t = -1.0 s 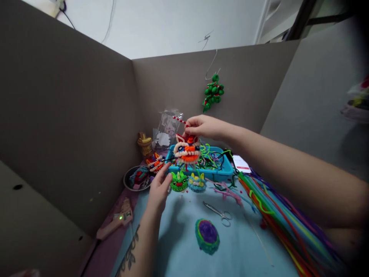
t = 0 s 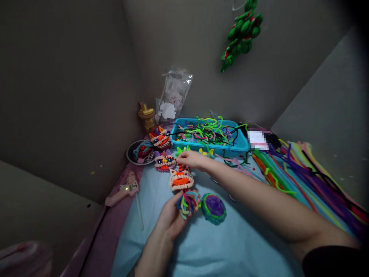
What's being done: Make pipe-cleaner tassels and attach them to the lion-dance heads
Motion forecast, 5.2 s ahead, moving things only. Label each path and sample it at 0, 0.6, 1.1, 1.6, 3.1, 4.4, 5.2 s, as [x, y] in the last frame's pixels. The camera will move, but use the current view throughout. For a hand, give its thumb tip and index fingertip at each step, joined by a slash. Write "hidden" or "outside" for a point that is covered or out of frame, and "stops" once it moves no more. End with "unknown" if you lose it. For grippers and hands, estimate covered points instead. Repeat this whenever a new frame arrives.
left hand: [187, 191]/[193, 191] [191, 186]/[194, 184] [192, 185]/[193, 185] [193, 186]/[194, 184] [190, 184]/[192, 186] [193, 184]/[193, 184] [193, 185]/[195, 182]
right hand: [177, 161]/[178, 165] [195, 194]/[185, 191] [196, 197]/[189, 197] [194, 197]/[195, 202] [198, 196]/[192, 185] [195, 190]/[195, 199] [197, 184]/[195, 193]

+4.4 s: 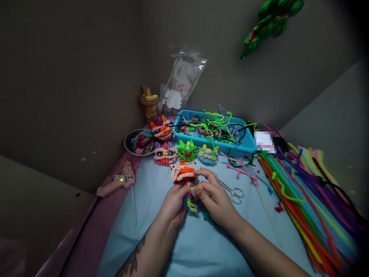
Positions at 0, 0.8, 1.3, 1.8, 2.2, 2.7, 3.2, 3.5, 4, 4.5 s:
thin pale blue pipe cleaner: [265, 208] [265, 208] [265, 208] [265, 208] [265, 208] [263, 197] [263, 184] [263, 177] [269, 185] [261, 175]
bent light pink pipe cleaner: [244, 171] [244, 171] [244, 171] [244, 171] [244, 171] [244, 171] [247, 171] [254, 166] [266, 159] [252, 161]
right hand: [198, 189]/[197, 198] [202, 183]/[197, 191] [197, 194]/[197, 186] [201, 189]/[198, 187] [216, 178]/[212, 175] [263, 199]/[264, 192] [263, 185]/[252, 174] [264, 180]/[260, 172] [280, 178]/[276, 181] [264, 178]/[263, 184]

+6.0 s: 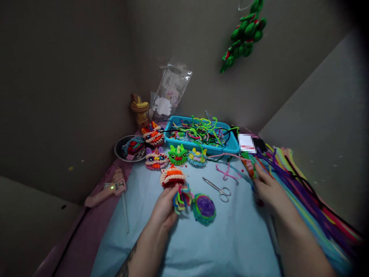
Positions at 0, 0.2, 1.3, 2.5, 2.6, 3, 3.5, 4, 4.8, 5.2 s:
thin pale blue pipe cleaner: hidden [252, 183] [178, 194] [180, 194] hidden hidden hidden hidden hidden hidden
left hand: [183, 183]/[182, 185] [183, 184]/[182, 185] [183, 184]/[184, 183] [179, 200]/[180, 201] [179, 201]/[180, 200] [180, 198]/[183, 199] [181, 198]/[182, 196] [180, 197]/[182, 196] [183, 199]/[187, 197] [183, 199]/[188, 200]

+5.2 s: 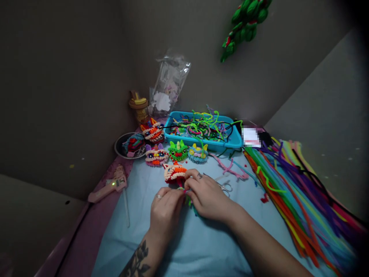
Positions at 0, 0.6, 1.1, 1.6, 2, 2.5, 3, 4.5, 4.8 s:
left hand: [181, 195]/[186, 196] [181, 196]/[186, 193] [181, 193]/[184, 195] [181, 195]/[184, 192] [182, 194]/[185, 193] [180, 195]/[182, 193] [169, 199]/[174, 190] [189, 193]/[189, 195] [187, 192]/[187, 194]
right hand: [190, 192]/[186, 191] [189, 191]/[187, 192] [189, 192]/[186, 190] [189, 192]/[186, 192] [188, 193]/[184, 191] [192, 190]/[187, 189] [210, 179]/[198, 174] [194, 191]/[194, 194] [197, 192]/[188, 193]

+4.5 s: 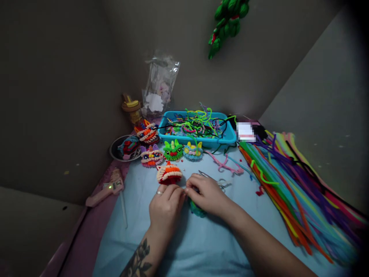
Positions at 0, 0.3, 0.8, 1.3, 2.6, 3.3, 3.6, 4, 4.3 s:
left hand: [182, 191]/[183, 193] [181, 191]/[181, 192] [178, 191]/[179, 194] [179, 192]/[179, 193] [179, 192]/[179, 193] [179, 193]/[178, 193] [179, 193]/[179, 192] [178, 194]/[179, 193] [175, 195]/[176, 192]
right hand: [188, 189]/[188, 192] [190, 190]/[182, 191] [187, 192]/[179, 192] [188, 191]/[179, 191] [183, 189]/[183, 195] [183, 194]/[180, 195] [184, 195]/[182, 196] [184, 195]/[182, 196] [190, 194]/[180, 191]

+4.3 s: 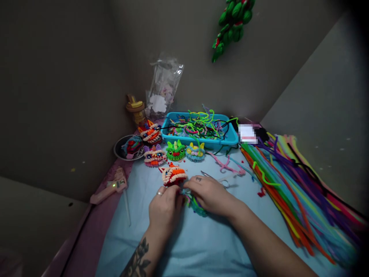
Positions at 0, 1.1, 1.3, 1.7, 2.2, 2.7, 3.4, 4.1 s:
left hand: [178, 194]/[179, 191] [179, 190]/[180, 177] [179, 190]/[177, 178] [178, 191]/[177, 179] [181, 193]/[181, 179] [183, 193]/[184, 182] [180, 191]/[179, 183] [182, 192]/[182, 188]
right hand: [193, 193]/[183, 190] [191, 188]/[184, 186] [190, 189]/[185, 186] [189, 189]/[185, 189] [190, 188]/[187, 192] [190, 188]/[190, 193] [189, 192]/[184, 193] [189, 192]/[185, 195]

